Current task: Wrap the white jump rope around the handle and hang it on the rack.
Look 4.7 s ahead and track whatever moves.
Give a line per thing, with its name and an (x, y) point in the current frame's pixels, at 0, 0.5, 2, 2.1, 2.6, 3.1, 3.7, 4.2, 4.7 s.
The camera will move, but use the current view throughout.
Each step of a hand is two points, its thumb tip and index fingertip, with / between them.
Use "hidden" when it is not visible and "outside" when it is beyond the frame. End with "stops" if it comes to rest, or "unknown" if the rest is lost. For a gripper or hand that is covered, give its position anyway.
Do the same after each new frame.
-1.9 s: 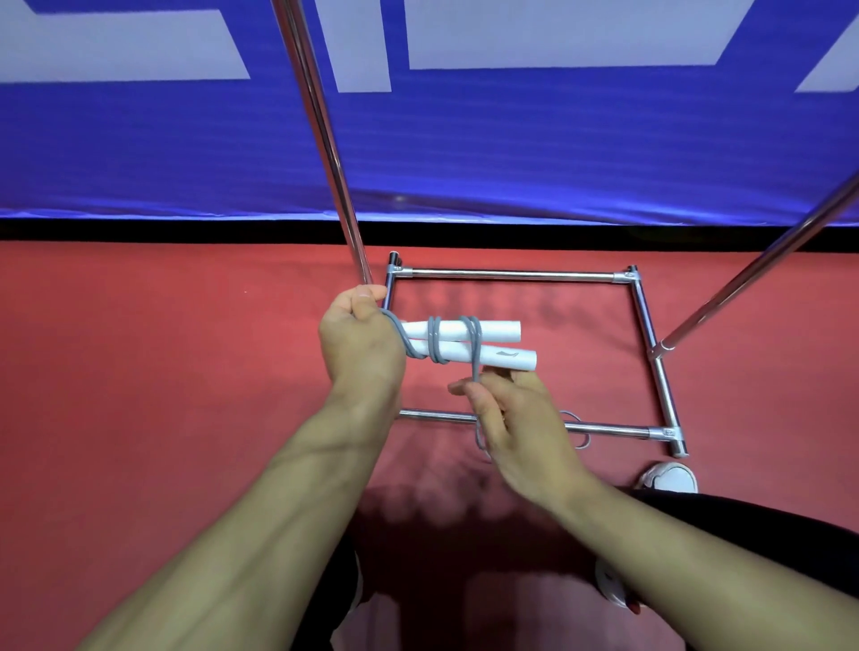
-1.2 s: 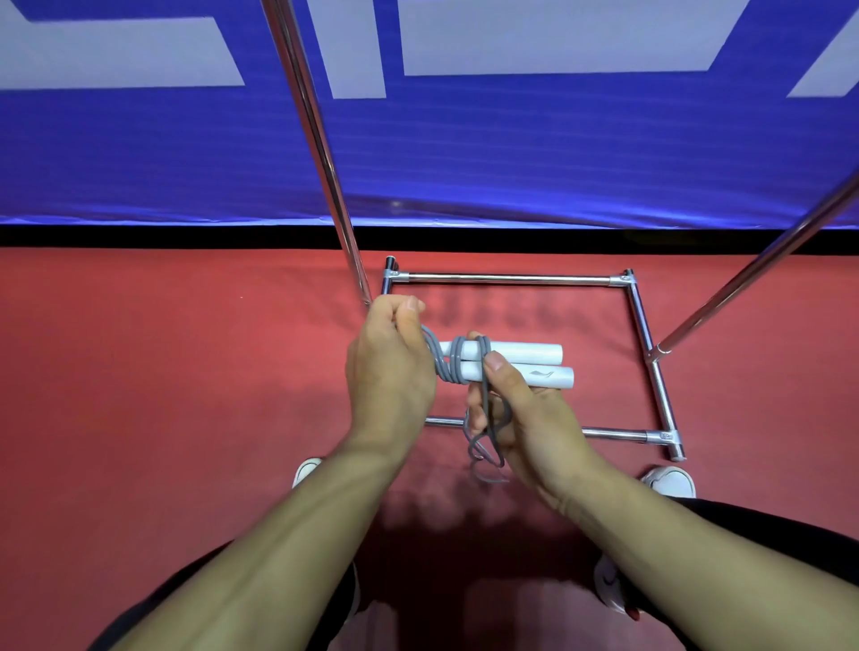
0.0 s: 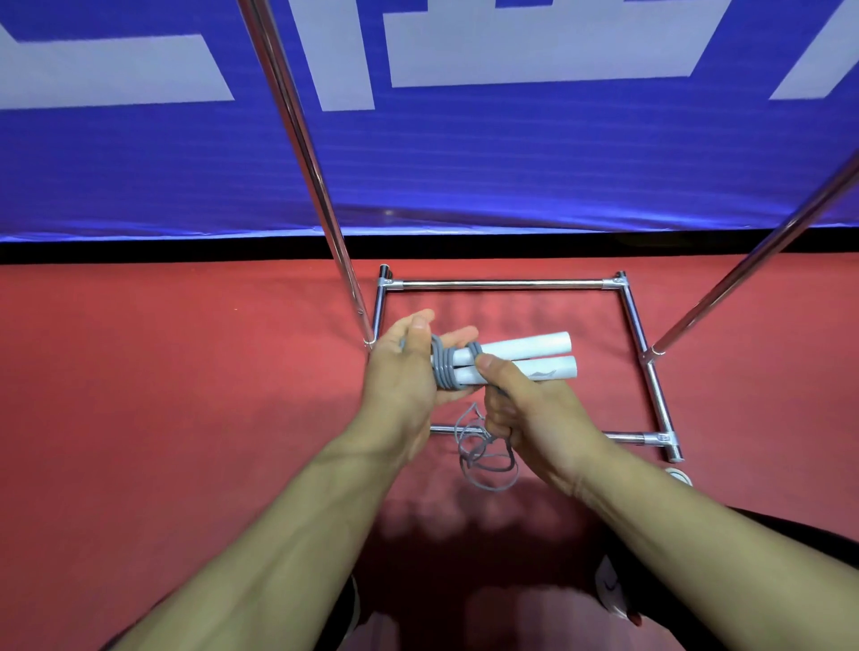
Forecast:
white-handled jump rope with gray cord: (481, 364) (469, 384) (442, 341) (441, 344) (370, 277) (397, 273) (403, 279) (465, 402) (424, 345)
left hand: (419, 316)/(437, 312) (407, 318)/(432, 318) (358, 302)/(377, 299) (356, 303)/(376, 299) (273, 266)/(286, 249) (278, 255)/(295, 246) (289, 257)/(310, 246) (401, 333)/(418, 337) (334, 303)/(353, 296)
right hand: (476, 359)/(506, 384) (447, 458)/(436, 453) (448, 445)/(455, 464) (444, 453)/(446, 472) (567, 344)/(588, 377) (496, 389)/(478, 402) (468, 415)/(452, 416) (562, 321)/(535, 305) (469, 422)/(477, 411)

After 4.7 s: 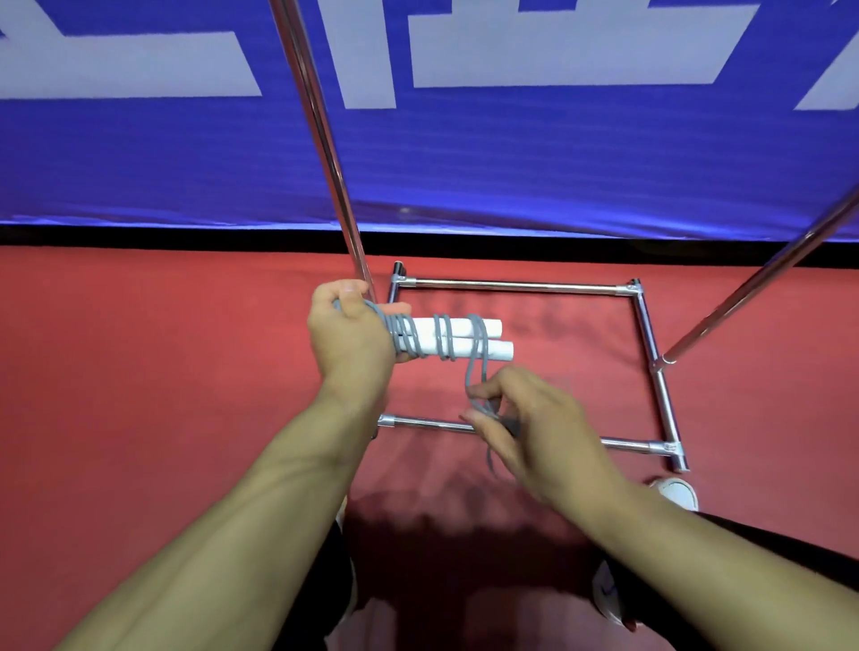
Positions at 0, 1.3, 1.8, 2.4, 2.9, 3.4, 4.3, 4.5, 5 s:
white-handled jump rope with gray cord: (429, 337) (443, 347) (458, 361) (461, 400) (431, 346) (430, 346) (446, 391) (441, 376) (418, 342)
left hand: (346, 293)/(364, 286) (368, 297)/(388, 297) (399, 307)/(424, 311) (424, 321)/(445, 334) (362, 296)/(385, 296) (352, 301)/(377, 300) (410, 304)/(425, 325) (390, 297)/(407, 307) (343, 302)/(365, 297)
right hand: (469, 413)/(477, 403) (465, 355)/(460, 387) (454, 385)/(472, 425) (502, 349)/(490, 339) (476, 397)/(473, 375) (449, 414)/(431, 422) (491, 362)/(524, 358) (502, 394)/(509, 388) (469, 392)/(472, 397)

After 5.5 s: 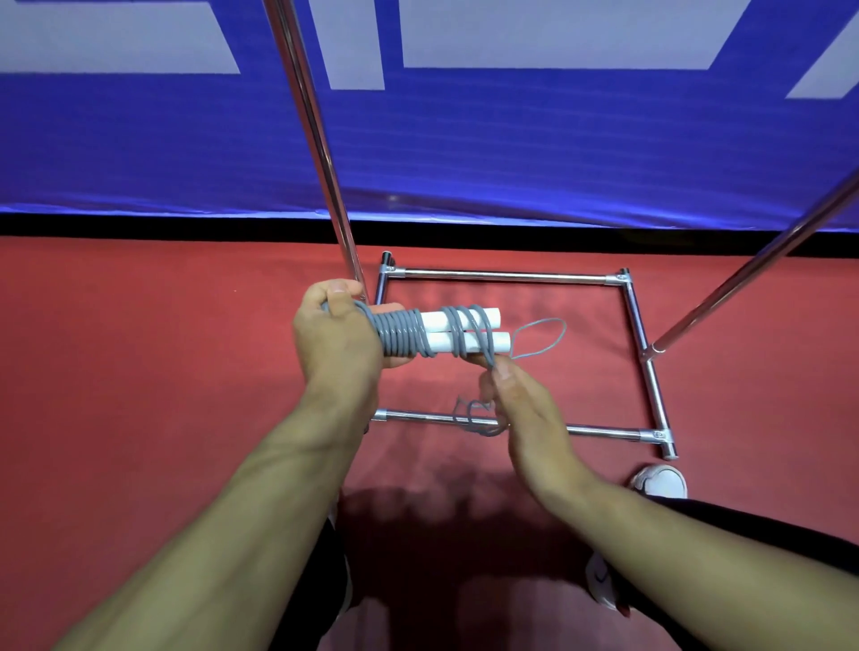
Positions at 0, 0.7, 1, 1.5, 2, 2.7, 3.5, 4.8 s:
white-handled jump rope with gray cord: (416, 334) (453, 354) (453, 353) (439, 342) (430, 345) (440, 370) (424, 335) (423, 328)
left hand: (335, 289)/(360, 285) (382, 306)/(405, 308) (384, 301)/(413, 308) (375, 297)/(397, 300) (360, 293)/(383, 299) (376, 299)/(400, 308) (347, 292)/(372, 289) (340, 288)/(363, 291)
right hand: (489, 359)/(468, 375) (495, 339)/(490, 387) (473, 345)/(503, 400) (476, 386)/(461, 402) (495, 399)/(470, 378) (501, 399)/(485, 382) (483, 391)/(492, 391) (485, 366)/(453, 360)

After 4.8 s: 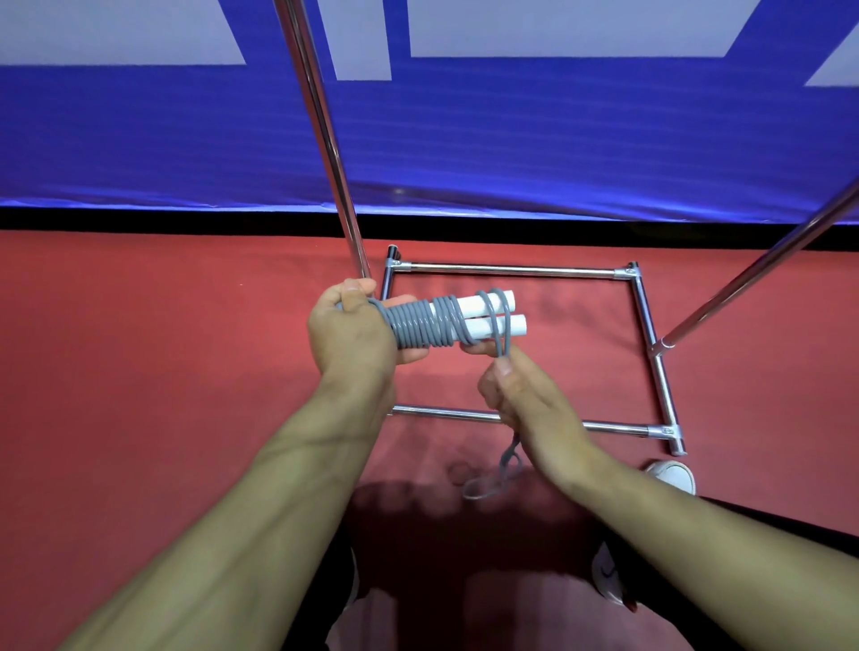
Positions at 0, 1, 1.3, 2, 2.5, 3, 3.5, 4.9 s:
white-handled jump rope with gray cord: (432, 322) (469, 337) (447, 336) (437, 355) (439, 361) (442, 341) (438, 327) (445, 329)
left hand: (348, 282)/(372, 285) (400, 287)/(426, 296) (373, 278)/(399, 282) (379, 288)/(403, 292) (380, 296)/(403, 305) (363, 283)/(388, 285) (353, 278)/(379, 285) (372, 283)/(397, 284)
right hand: (496, 361)/(463, 355) (497, 327)/(499, 381) (473, 413)/(450, 407) (471, 404)/(468, 397) (519, 371)/(500, 354) (469, 399)/(455, 399) (481, 369)/(469, 375) (457, 407)/(439, 415)

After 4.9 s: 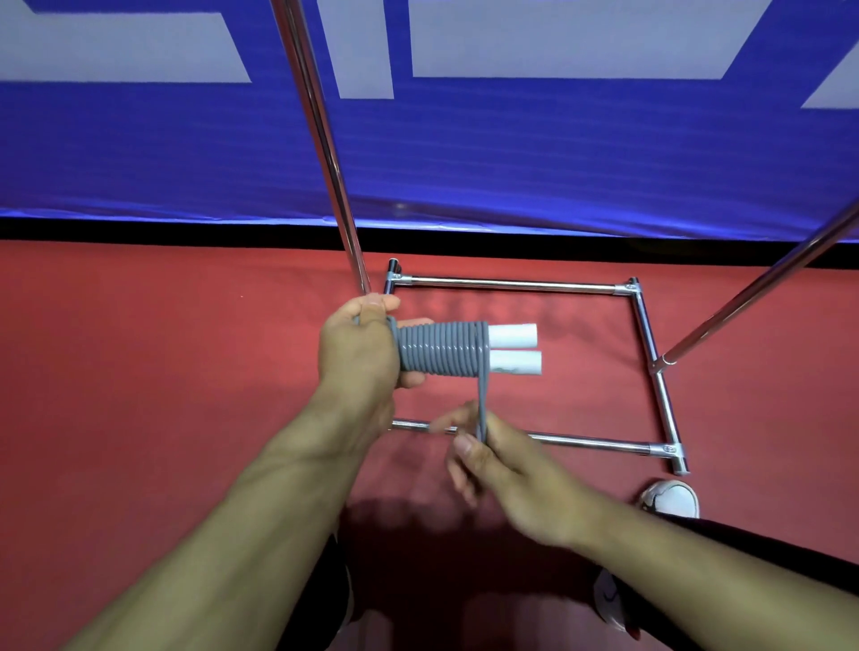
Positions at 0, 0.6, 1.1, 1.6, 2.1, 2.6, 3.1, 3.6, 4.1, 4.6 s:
white-handled jump rope with gray cord: (443, 348) (394, 318) (374, 305) (428, 363) (444, 381) (437, 357) (408, 338) (409, 332) (457, 400) (444, 364)
left hand: (370, 300)/(395, 302) (330, 304)/(345, 295) (317, 312)/(321, 294) (373, 304)/(391, 310) (382, 313)/(405, 321) (354, 305)/(379, 311) (323, 300)/(344, 299) (337, 311)/(349, 301) (402, 315)/(423, 330) (356, 306)/(381, 307)
right hand: (454, 428)/(436, 435) (454, 430)/(437, 445) (519, 381)/(483, 380) (511, 395)/(511, 390) (540, 354)/(536, 357) (474, 416)/(467, 435) (466, 416)/(473, 443) (483, 391)/(460, 402) (542, 346)/(529, 332) (480, 432)/(472, 445)

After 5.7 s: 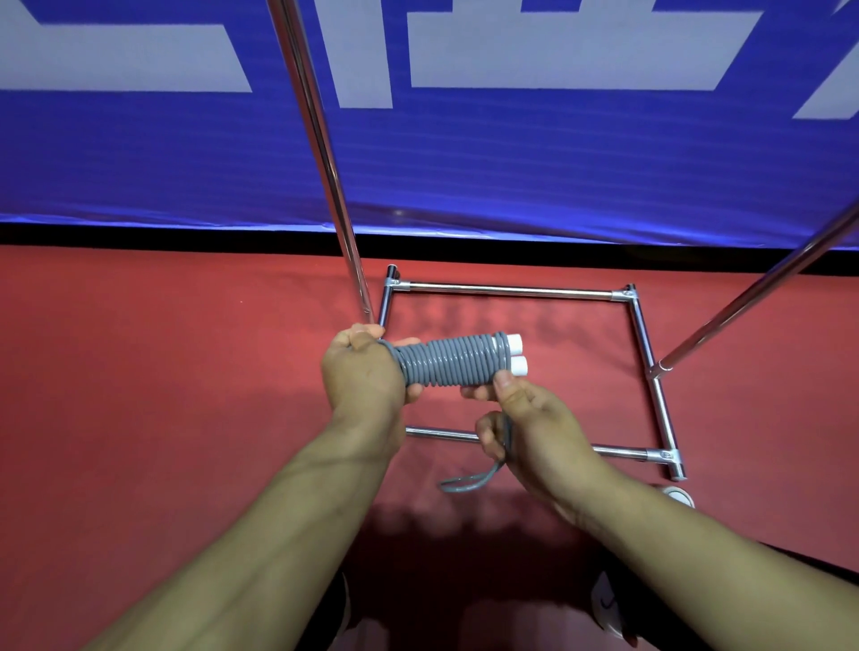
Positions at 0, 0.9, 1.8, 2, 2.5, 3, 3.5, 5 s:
white-handled jump rope with gray cord: (444, 362) (459, 370) (470, 383) (484, 407) (524, 480) outside outside outside
left hand: (357, 331)/(380, 333) (382, 312)/(409, 324) (416, 325)/(429, 331) unknown
right hand: (489, 368)/(472, 390) (515, 349)/(491, 425) (477, 406)/(457, 412) unknown

